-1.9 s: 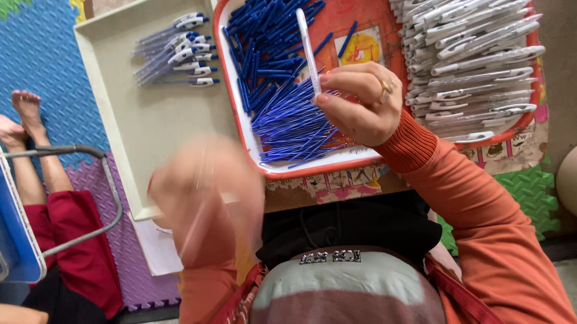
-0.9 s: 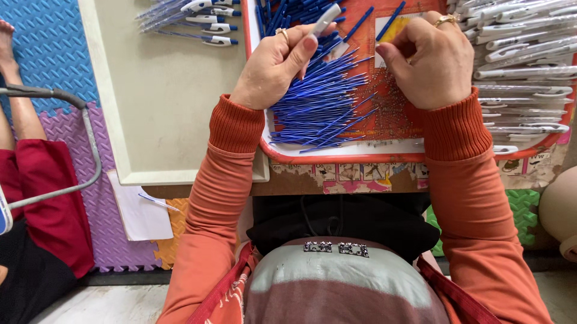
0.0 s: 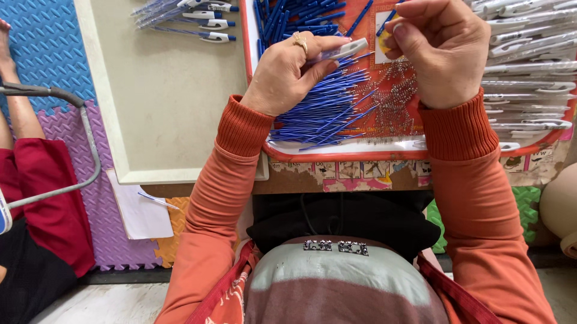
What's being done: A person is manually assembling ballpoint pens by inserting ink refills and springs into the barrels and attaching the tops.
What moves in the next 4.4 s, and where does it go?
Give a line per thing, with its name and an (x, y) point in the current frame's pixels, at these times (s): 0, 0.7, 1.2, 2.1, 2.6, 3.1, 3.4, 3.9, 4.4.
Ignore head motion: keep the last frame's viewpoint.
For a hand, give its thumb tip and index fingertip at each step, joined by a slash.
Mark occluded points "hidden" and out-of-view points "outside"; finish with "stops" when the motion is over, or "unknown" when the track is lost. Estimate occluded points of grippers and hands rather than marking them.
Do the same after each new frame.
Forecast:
white and clear pen barrel: (335, 54) (332, 48) (329, 46) (333, 49) (334, 51) (324, 34) (316, 26) (328, 42) (337, 54)
thin blue ink refill: hidden hidden hidden hidden hidden hidden hidden (388, 12) (349, 28)
left hand: (335, 62)/(345, 39) (331, 57)/(337, 36) (330, 55)/(337, 33) (332, 58)/(342, 40) (331, 58)/(340, 39) (322, 43)/(332, 21) (315, 35)/(325, 18) (329, 52)/(340, 32) (337, 64)/(350, 44)
right hand: (399, 24)/(401, 15) (381, 38)/(379, 39) (352, 71)/(365, 63) (376, 42)/(370, 41) (378, 33)/(378, 38) (346, 58)/(348, 52) (346, 53)/(354, 72) (387, 25)/(386, 27) (343, 70)/(354, 67)

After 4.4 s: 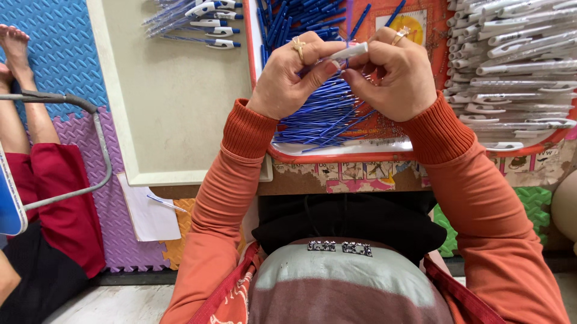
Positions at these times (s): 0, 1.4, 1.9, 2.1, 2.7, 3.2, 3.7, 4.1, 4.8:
white and clear pen barrel: (336, 57) (337, 57) (339, 58) (339, 59) (329, 42) (335, 50) (339, 54) (339, 53) (341, 47)
thin blue ink refill: (349, 31) (433, 25) (417, 40) (375, 51) hidden hidden hidden hidden hidden
blue pen top plunger: (396, 13) (396, 13) (396, 13) (390, 21) (381, 34) (398, 23) (396, 25) (392, 26) (382, 29)
left hand: (336, 66)/(349, 46) (336, 65)/(350, 44) (337, 66)/(349, 44) (337, 65)/(351, 45) (328, 55)/(340, 31) (333, 58)/(346, 36) (337, 63)/(349, 43) (336, 62)/(348, 42) (335, 56)/(340, 25)
right hand: (343, 72)/(354, 69) (363, 49)/(370, 32) (439, 34)/(396, 6) (397, 50)/(370, 4) (390, 24)/(397, 34) (402, 17)/(412, 19) (400, 17)/(416, 17) (400, 18)/(408, 22) (391, 21)/(397, 22)

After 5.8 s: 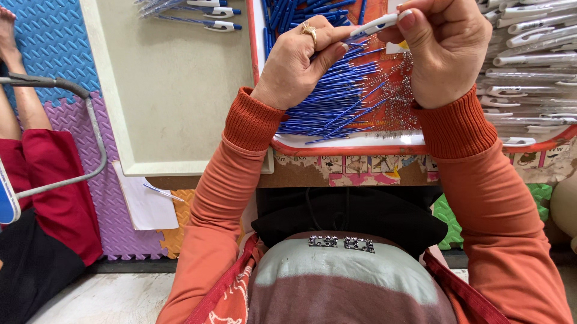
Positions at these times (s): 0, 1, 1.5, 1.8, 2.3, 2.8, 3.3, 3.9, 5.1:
white and clear pen barrel: hidden hidden hidden outside (295, 23) (328, 18) (336, 25) (340, 39) (306, 24)
left hand: (344, 46)/(358, 24) outside outside (317, 21)/(327, 17) (296, 12)/(306, 9) (323, 31)/(333, 8) (329, 36)/(339, 13) (338, 47)/(347, 24) (320, 31)/(314, 7)
right hand: (403, 7)/(407, 18) (486, 2)/(499, 6) unknown

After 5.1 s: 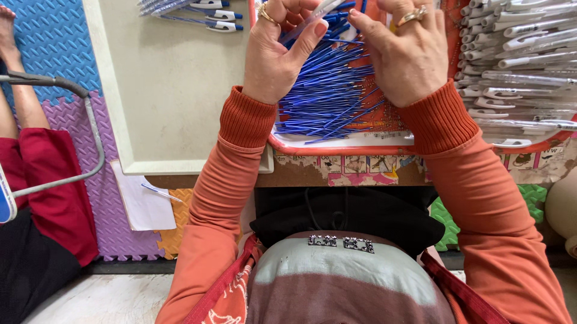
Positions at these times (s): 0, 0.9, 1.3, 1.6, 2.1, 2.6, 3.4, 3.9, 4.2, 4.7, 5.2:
white and clear pen barrel: (308, 22) (322, 23) (338, 41) (337, 41) (331, 35) (322, 22) (328, 26) (328, 32) (334, 38) (337, 35) (329, 26)
thin blue ink refill: hidden (406, 6) (415, 8) (407, 7) (391, 14) (313, 28) (317, 32) (319, 35) (334, 38) (335, 36) (329, 26)
blue pen top plunger: (365, 10) (365, 10) (365, 10) (365, 10) (365, 10) (365, 10) (380, 13) (373, 17) (375, 10) (400, 23) (390, 11)
left hand: (323, 29)/(317, 4) (329, 29)/(326, 11) (343, 47)/(345, 34) (343, 48)/(344, 33) (340, 42)/(340, 28) (331, 30)/(327, 14) (333, 33)/(328, 18) (336, 40)/(334, 25) (341, 44)/(342, 31) (342, 44)/(343, 31) (335, 35)/(332, 18)
right hand: (371, 28)/(355, 18) (392, 18)/outside (404, 15)/outside (394, 13)/outside (419, 3)/(427, 8) (357, 35)/(352, 19) (398, 26)/(386, 14) (393, 29)/(382, 19) (392, 29)/(380, 9) (379, 22)/(380, 23) (383, 30)/(393, 18)

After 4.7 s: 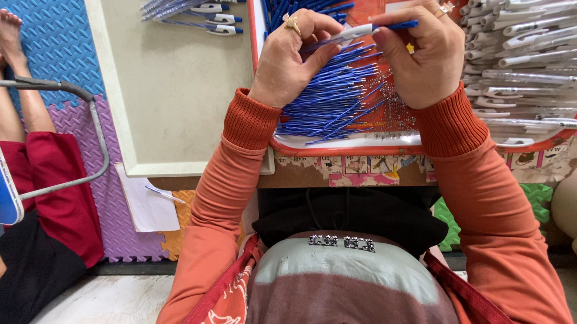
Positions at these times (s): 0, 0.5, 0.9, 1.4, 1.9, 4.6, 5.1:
white and clear pen barrel: (335, 38) (328, 28) (328, 29) (330, 38) (343, 32) (326, 60) (333, 56)
thin blue ink refill: (334, 39) (328, 28) (328, 29) (328, 39) (343, 32) hidden hidden
blue pen top plunger: (397, 25) (387, 13) (393, 14) (389, 26) (398, 20) hidden hidden
left hand: (341, 47)/(341, 34) (333, 38)/(330, 21) (334, 40)/(331, 22) (337, 45)/(337, 33) (335, 48)/(346, 9) (327, 49)/(332, 31) (331, 56)/(346, 22)
right hand: (377, 24)/(378, 25) (382, 32)/(391, 19) (413, 15)/(398, 12) (406, 24)/(392, 24) (401, 12)/(405, 13) unknown

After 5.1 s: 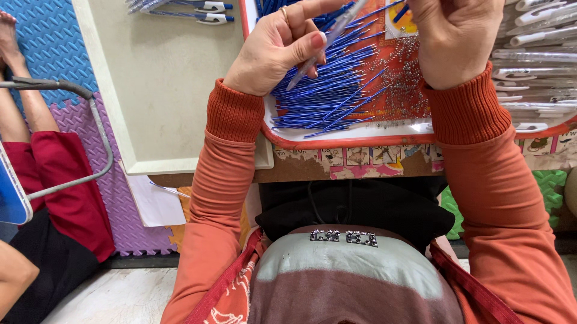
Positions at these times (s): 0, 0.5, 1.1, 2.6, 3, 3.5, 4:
white and clear pen barrel: (326, 42) (332, 27) (295, 35) (336, 35) (336, 34) (340, 32) (358, 68)
blue pen top plunger: hidden (409, 14) hidden hidden outside (395, 29) (380, 31)
thin blue ink refill: hidden hidden hidden (424, 3) (391, 16) hidden hidden
left hand: (324, 43)/(340, 5) (324, 45)/(335, 19) (302, 10)/outside (334, 46)/(348, 22) (332, 45)/(348, 22) (337, 40)/(351, 15) (358, 73)/(376, 59)

